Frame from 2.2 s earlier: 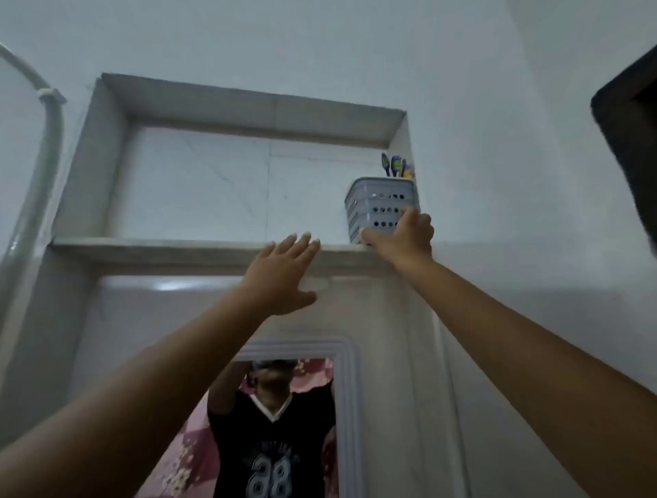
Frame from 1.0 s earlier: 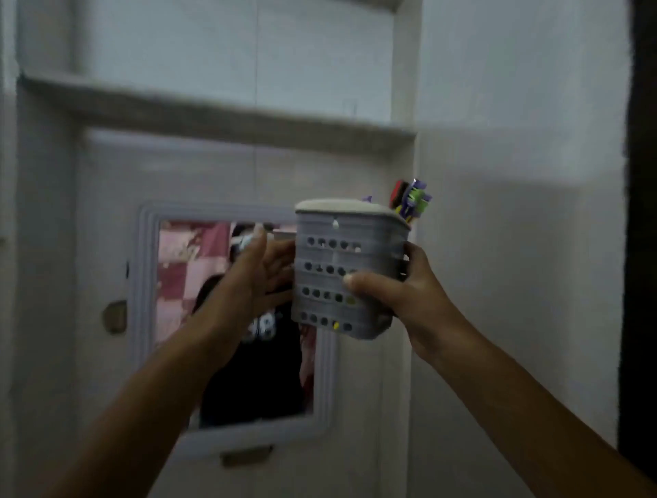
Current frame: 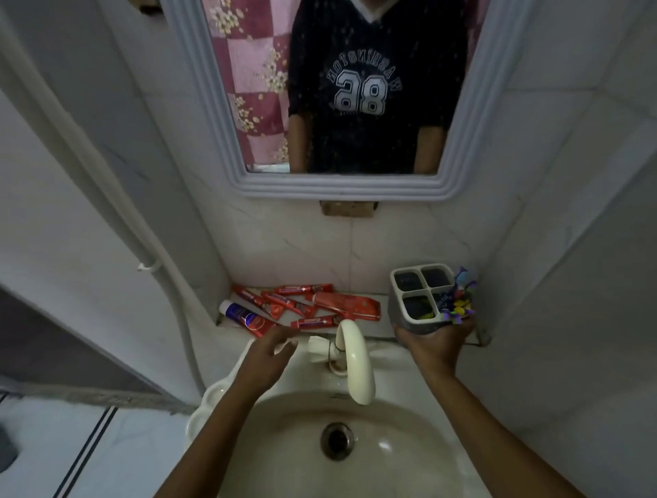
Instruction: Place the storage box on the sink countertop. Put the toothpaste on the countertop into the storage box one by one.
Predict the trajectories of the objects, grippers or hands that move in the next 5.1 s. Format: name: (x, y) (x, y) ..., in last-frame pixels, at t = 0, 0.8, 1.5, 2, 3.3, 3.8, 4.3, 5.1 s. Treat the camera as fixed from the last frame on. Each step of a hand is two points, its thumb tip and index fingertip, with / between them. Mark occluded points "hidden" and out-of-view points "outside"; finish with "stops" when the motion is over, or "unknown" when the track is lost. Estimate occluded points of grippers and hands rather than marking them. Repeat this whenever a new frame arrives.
gray perforated storage box with toothbrushes: (424, 299) (423, 300) (419, 302) (418, 298) (405, 310) stops
large red toothpaste tube: (347, 304) (353, 304) (408, 253) (412, 232) (415, 276) stops
blue and red toothpaste tube with white cap: (246, 318) (246, 318) (246, 318) (246, 318) (246, 318) (250, 319) (242, 301) (386, 294)
left hand: (295, 343)/(301, 335) (319, 301)/(324, 291) (370, 253)/(375, 237) (390, 261)/(383, 242) (294, 317)/(294, 309) (275, 310)/(263, 328) (247, 308)/(236, 313) (378, 254)/(370, 250)
right hand: (391, 331)/(448, 311) (391, 328)/(433, 303) (390, 329)/(435, 306) (392, 330)/(432, 306) (386, 350)/(414, 316) (392, 352)/(409, 321) (391, 352)/(408, 319) (385, 349)/(410, 321)

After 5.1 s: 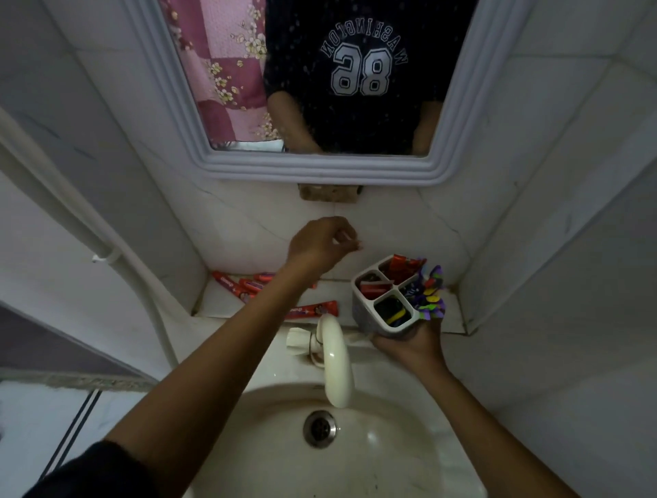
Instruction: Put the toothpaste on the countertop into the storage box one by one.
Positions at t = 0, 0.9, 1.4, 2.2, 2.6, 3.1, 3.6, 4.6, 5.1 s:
small red toothpaste tube: (312, 310) (330, 247) (374, 278) hidden hidden hidden hidden hidden hidden
small red toothpaste tube: (253, 286) (253, 286) (253, 286) (333, 258) (375, 257) hidden hidden hidden hidden
small red toothpaste tube: (232, 286) (232, 286) (232, 286) (232, 286) (232, 286) (237, 289) (281, 252) (403, 307) (403, 307)
small red toothpaste tube: (266, 277) (266, 277) (266, 277) (266, 277) (266, 277) (266, 277) (266, 277) (273, 285) (362, 250)
left hand: (362, 243)/(354, 238) (339, 244)/(332, 236) (315, 263)/(303, 256) (328, 250)/(315, 232) (385, 271)/(374, 244) (251, 307)/(253, 294) (285, 254)/(280, 253) (284, 293)/(290, 282) (361, 242)/(359, 233)

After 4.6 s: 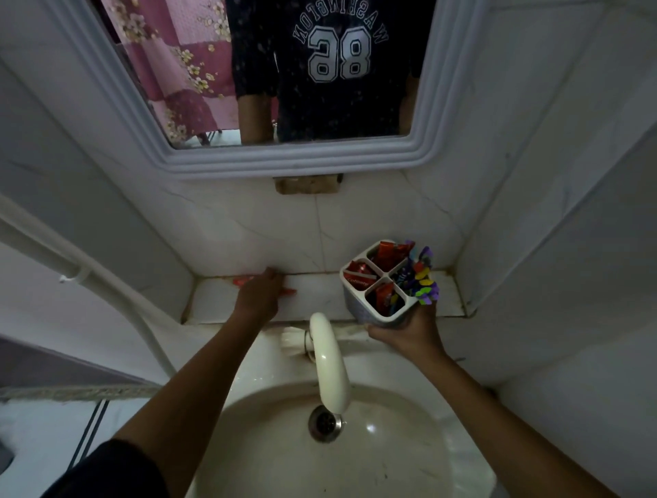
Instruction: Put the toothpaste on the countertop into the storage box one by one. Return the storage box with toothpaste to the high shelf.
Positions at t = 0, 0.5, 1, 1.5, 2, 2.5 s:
gray perforated storage box with toothbrushes: (381, 284) (382, 285) (388, 285) (401, 280) hidden hidden
small red toothpaste tube: (263, 285) (347, 246) (373, 291) (392, 283) hidden hidden
left hand: (276, 292)/(280, 280) (346, 236)/(342, 227) (375, 285)/(367, 269) (373, 277)/(369, 266) unknown
right hand: (365, 330)/(391, 292) (366, 330)/(386, 293) (365, 328)/(392, 294) (370, 318)/(419, 278) unknown

